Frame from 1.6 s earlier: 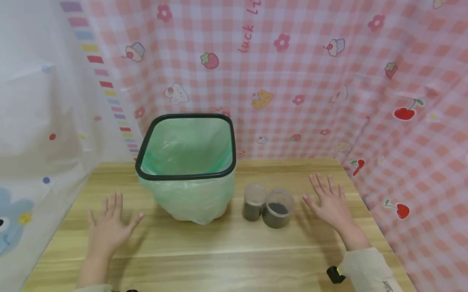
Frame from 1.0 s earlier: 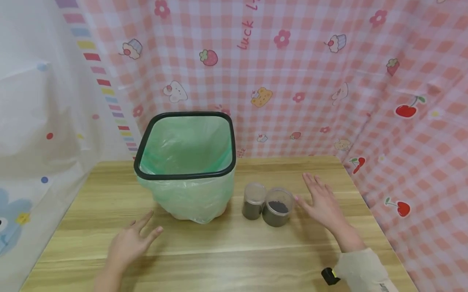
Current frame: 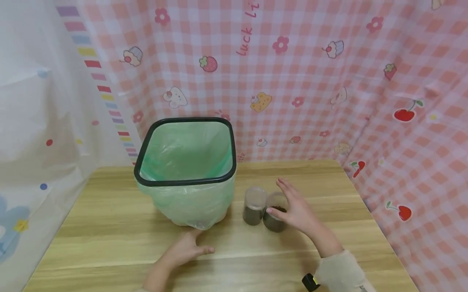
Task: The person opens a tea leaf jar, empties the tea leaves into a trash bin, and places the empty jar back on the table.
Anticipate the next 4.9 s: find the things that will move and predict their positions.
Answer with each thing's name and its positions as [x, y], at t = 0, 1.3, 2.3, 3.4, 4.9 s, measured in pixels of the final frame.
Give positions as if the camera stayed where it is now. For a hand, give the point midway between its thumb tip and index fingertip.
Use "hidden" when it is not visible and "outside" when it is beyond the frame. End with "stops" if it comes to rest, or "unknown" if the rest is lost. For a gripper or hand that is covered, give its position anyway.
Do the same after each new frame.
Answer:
tall clear tea leaf jar: [254, 208] [251, 208] [247, 212] [248, 220] [244, 226]
clear round jar lid: [255, 195] [255, 197] [255, 203] [259, 211] [256, 214]
left hand: [212, 231] [248, 204] [249, 207] [255, 217] [254, 216]
right hand: [269, 192] [250, 194] [248, 198] [250, 203] [245, 206]

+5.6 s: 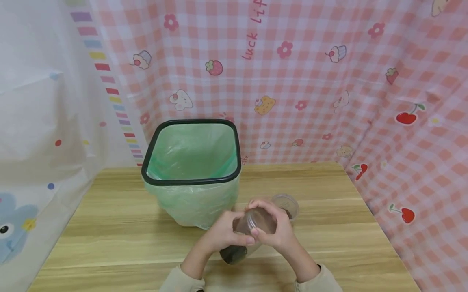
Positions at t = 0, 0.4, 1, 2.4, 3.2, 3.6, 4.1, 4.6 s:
tall clear tea leaf jar: [245, 238] [247, 236] [247, 226] [245, 239] [246, 229] [248, 225] [246, 232] [243, 240]
clear round jar lid: [260, 222] [263, 219] [259, 213] [260, 223] [260, 214] [261, 214] [260, 219] [259, 226]
left hand: [255, 228] [257, 226] [256, 216] [254, 230] [256, 219] [257, 220] [256, 223] [254, 232]
right hand: [248, 215] [252, 209] [258, 206] [255, 215] [266, 204] [260, 209] [257, 213] [257, 219]

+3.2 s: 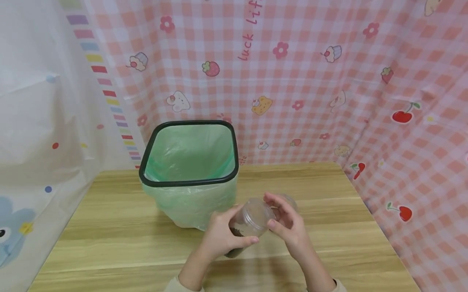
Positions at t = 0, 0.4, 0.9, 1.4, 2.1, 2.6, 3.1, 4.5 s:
tall clear tea leaf jar: [244, 229] [246, 225] [244, 232] [242, 240] [242, 237] [242, 230] stops
clear round jar lid: [257, 214] [259, 214] [258, 219] [257, 226] [255, 221] stops
left hand: [254, 219] [254, 220] [254, 223] [252, 232] [250, 230] [252, 221] [251, 224] [250, 225]
right hand: [264, 204] [258, 209] [255, 213] [255, 219] [259, 209] [256, 207] [254, 212] [258, 207]

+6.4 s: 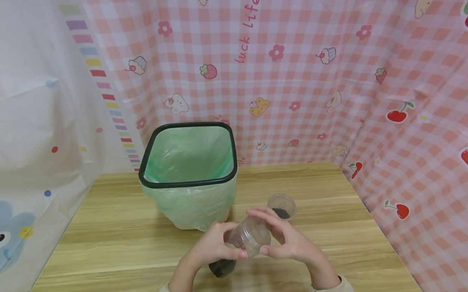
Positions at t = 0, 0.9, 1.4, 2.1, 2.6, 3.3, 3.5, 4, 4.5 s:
tall clear tea leaf jar: [238, 247] [239, 230] [238, 236] [237, 239] [236, 234] [235, 245] [234, 247] [236, 237] [236, 239]
clear round jar lid: [256, 234] [251, 220] [252, 227] [253, 229] [250, 224] [253, 235] [253, 237] [249, 227] [250, 230]
left hand: [247, 238] [243, 222] [246, 229] [246, 231] [242, 227] [245, 238] [245, 239] [242, 231] [242, 232]
right hand: [253, 224] [248, 211] [248, 218] [251, 218] [248, 216] [251, 226] [252, 228] [249, 219] [247, 221]

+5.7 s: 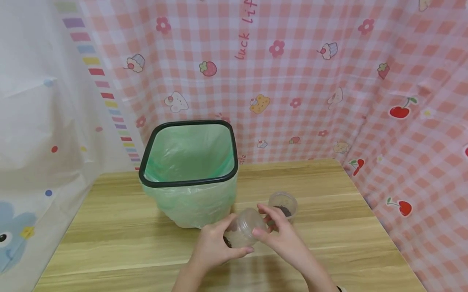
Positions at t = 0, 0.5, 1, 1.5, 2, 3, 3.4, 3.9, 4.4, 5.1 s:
tall clear tea leaf jar: [238, 233] [238, 235] [238, 236] [237, 236] [237, 237] [235, 238] [229, 237] [225, 239] stops
clear round jar lid: [252, 223] [253, 225] [253, 227] [253, 227] [253, 227] [252, 226] [262, 223] [263, 232] [262, 240] [259, 250]
left hand: [245, 229] [245, 230] [244, 230] [245, 230] [244, 230] [243, 231] [237, 231] [231, 232] stops
right hand: [252, 214] [248, 217] [250, 219] [248, 216] [249, 217] [253, 218] [257, 217] [255, 227] [256, 234] [255, 242]

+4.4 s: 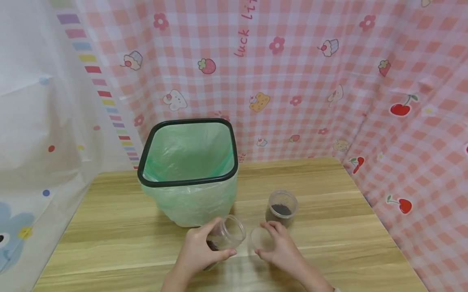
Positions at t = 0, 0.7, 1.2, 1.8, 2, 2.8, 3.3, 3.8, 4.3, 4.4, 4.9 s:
tall clear tea leaf jar: [223, 238] [223, 238] [223, 238] [222, 238] [222, 237] [219, 237] [217, 238] [216, 238] [207, 238] [205, 237] [179, 224]
clear round jar lid: [263, 239] [259, 249] stops
left hand: [230, 231] [230, 232] [230, 232] [228, 232] [228, 231] [225, 231] [224, 231] [223, 231] [215, 231] [213, 231] [188, 220]
right hand: [256, 233] [255, 241] [255, 243] [255, 244] [255, 243] [250, 209] [238, 162] [233, 156] [232, 163] stops

